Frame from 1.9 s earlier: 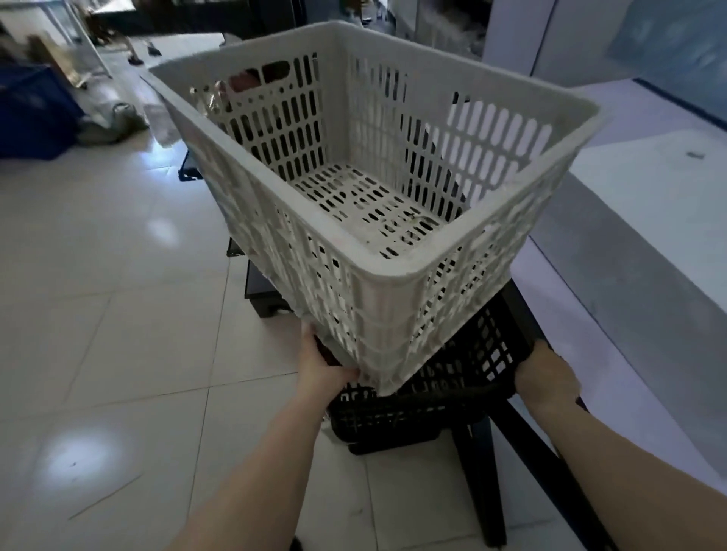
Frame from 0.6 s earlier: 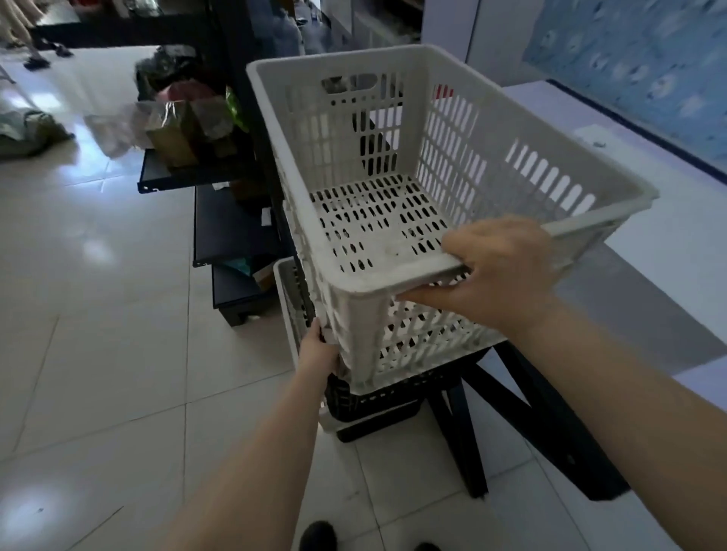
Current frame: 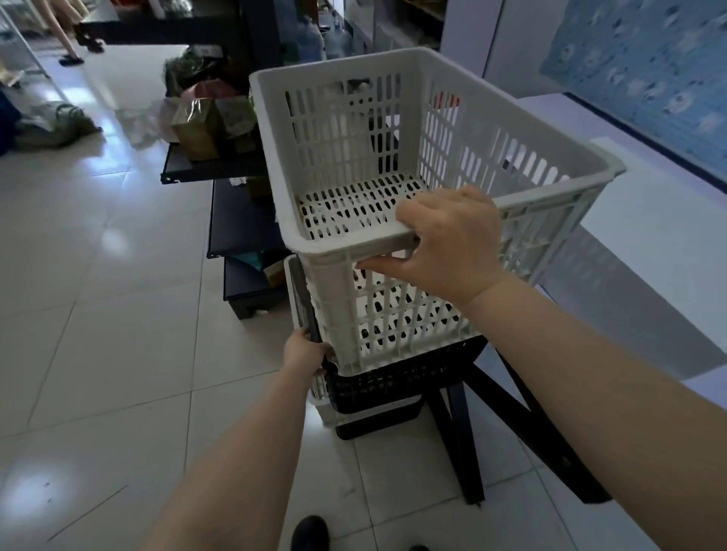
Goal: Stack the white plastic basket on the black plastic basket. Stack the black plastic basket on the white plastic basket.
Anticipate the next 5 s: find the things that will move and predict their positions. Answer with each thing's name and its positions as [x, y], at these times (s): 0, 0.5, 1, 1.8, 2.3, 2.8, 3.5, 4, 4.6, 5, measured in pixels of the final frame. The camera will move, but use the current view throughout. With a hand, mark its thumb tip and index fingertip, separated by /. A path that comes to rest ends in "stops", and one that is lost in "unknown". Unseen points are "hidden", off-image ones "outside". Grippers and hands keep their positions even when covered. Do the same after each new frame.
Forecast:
large white plastic basket: [403, 210] [428, 217] [409, 207] [381, 194] [419, 221] [414, 207] [378, 190] [378, 192] [368, 182] [372, 175]
black plastic basket: [392, 373] [395, 374] [346, 352] [309, 310] [331, 316] [325, 306] [303, 293] [305, 296] [302, 291] [307, 290]
left hand: [325, 350]/[314, 329] [339, 353]/[322, 333] [287, 313]/[287, 309] [282, 225]/[285, 232] [308, 211]/[309, 200] [306, 212]/[320, 199] [282, 199]/[297, 190] [281, 203]/[295, 197] [280, 196]/[291, 191] [286, 196]/[294, 191]
right hand: [351, 253]/[405, 238] [408, 272]/[447, 247] [275, 253]/[302, 219] [212, 203]/[217, 193] [322, 312]/[330, 353] [342, 338]/[349, 349] [313, 318]/[317, 320] [308, 321]/[325, 338] [306, 316]/[319, 323] [322, 300]/[344, 311]

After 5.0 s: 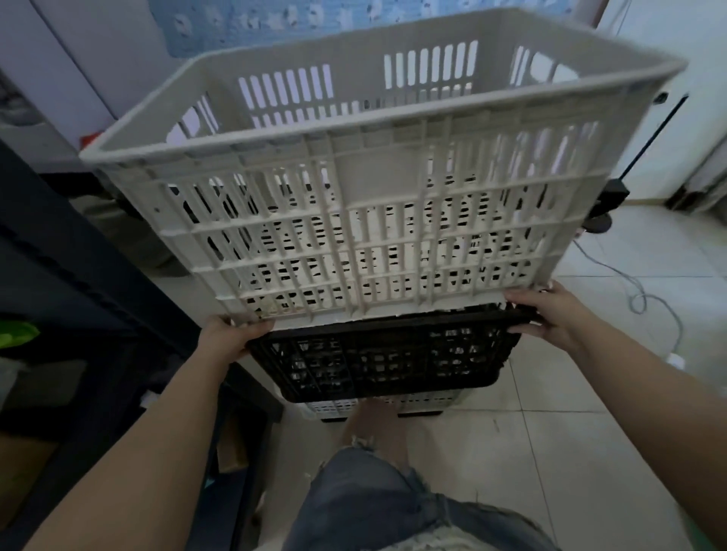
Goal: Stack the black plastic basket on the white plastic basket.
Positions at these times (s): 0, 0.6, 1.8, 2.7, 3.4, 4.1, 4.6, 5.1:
large white plastic basket: [375, 176] [388, 171] [378, 152] [373, 173] [380, 167] [428, 170] [385, 174] [361, 204]
left hand: [271, 321]/[243, 318] [279, 324]/[261, 318] [241, 278]/[209, 243] [235, 261]/[167, 215] [231, 267]/[187, 254] [539, 311]/[478, 322] [542, 261]/[471, 287] [535, 295]/[495, 318]
right hand: [500, 296]/[513, 280] [511, 304]/[525, 288] [526, 244]/[553, 207] [532, 229]/[560, 190] [525, 257]/[555, 218] [661, 264]/[642, 257] [573, 191]/[557, 187] [526, 191]/[507, 191]

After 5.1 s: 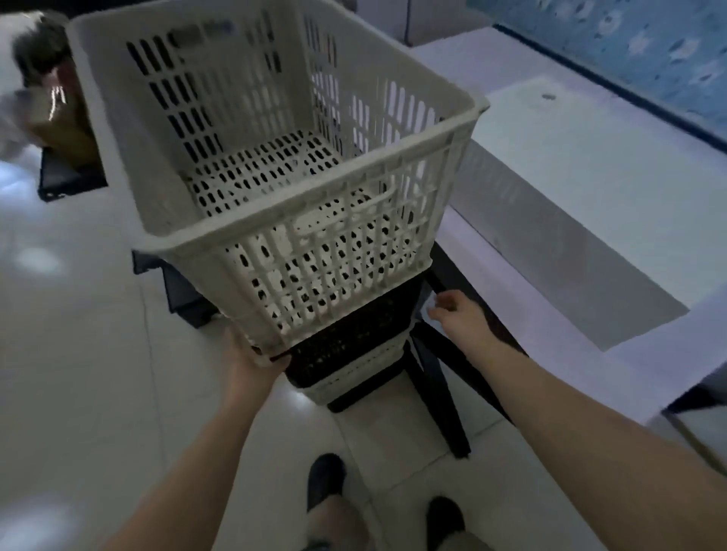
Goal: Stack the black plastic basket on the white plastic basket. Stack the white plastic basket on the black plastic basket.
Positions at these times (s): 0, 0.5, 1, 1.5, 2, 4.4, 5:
large white plastic basket: [290, 176] [308, 205] hidden hidden hidden hidden [326, 160]
black plastic basket: [346, 335] [346, 335] [308, 241] [316, 249] [333, 239] [350, 320] [350, 320]
smaller white plastic basket: [358, 375] [358, 375] [349, 337] [345, 320] [360, 314] hidden [351, 356]
left hand: [288, 356]/[248, 328] [308, 400]/[268, 388] [333, 390]/[310, 383] [328, 393]/[309, 381] [332, 390]/[318, 377] unknown
right hand: [426, 308]/[434, 297] [403, 366]/[409, 360] [384, 358]/[396, 341] [383, 355]/[392, 331] [387, 349]/[391, 335] unknown

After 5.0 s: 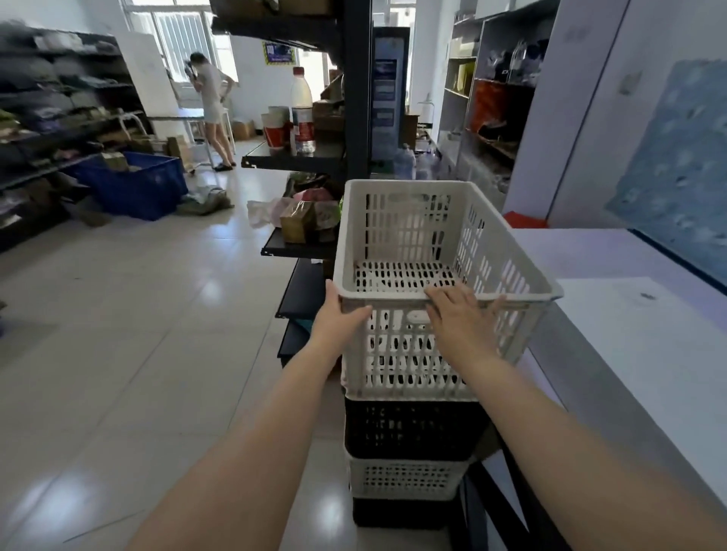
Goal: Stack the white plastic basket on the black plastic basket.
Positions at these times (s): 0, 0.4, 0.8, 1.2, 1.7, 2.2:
left hand: [370, 305]/[326, 276] [313, 298]/[313, 277] [195, 282]/[206, 282] [232, 272]/[241, 272] [319, 275]/[325, 271] [341, 292]/[352, 296]
right hand: [429, 299]/[424, 285] [348, 278]/[358, 273] [236, 292]/[244, 290] [289, 293]/[297, 292] [317, 250]/[325, 223] [342, 256]/[354, 223]

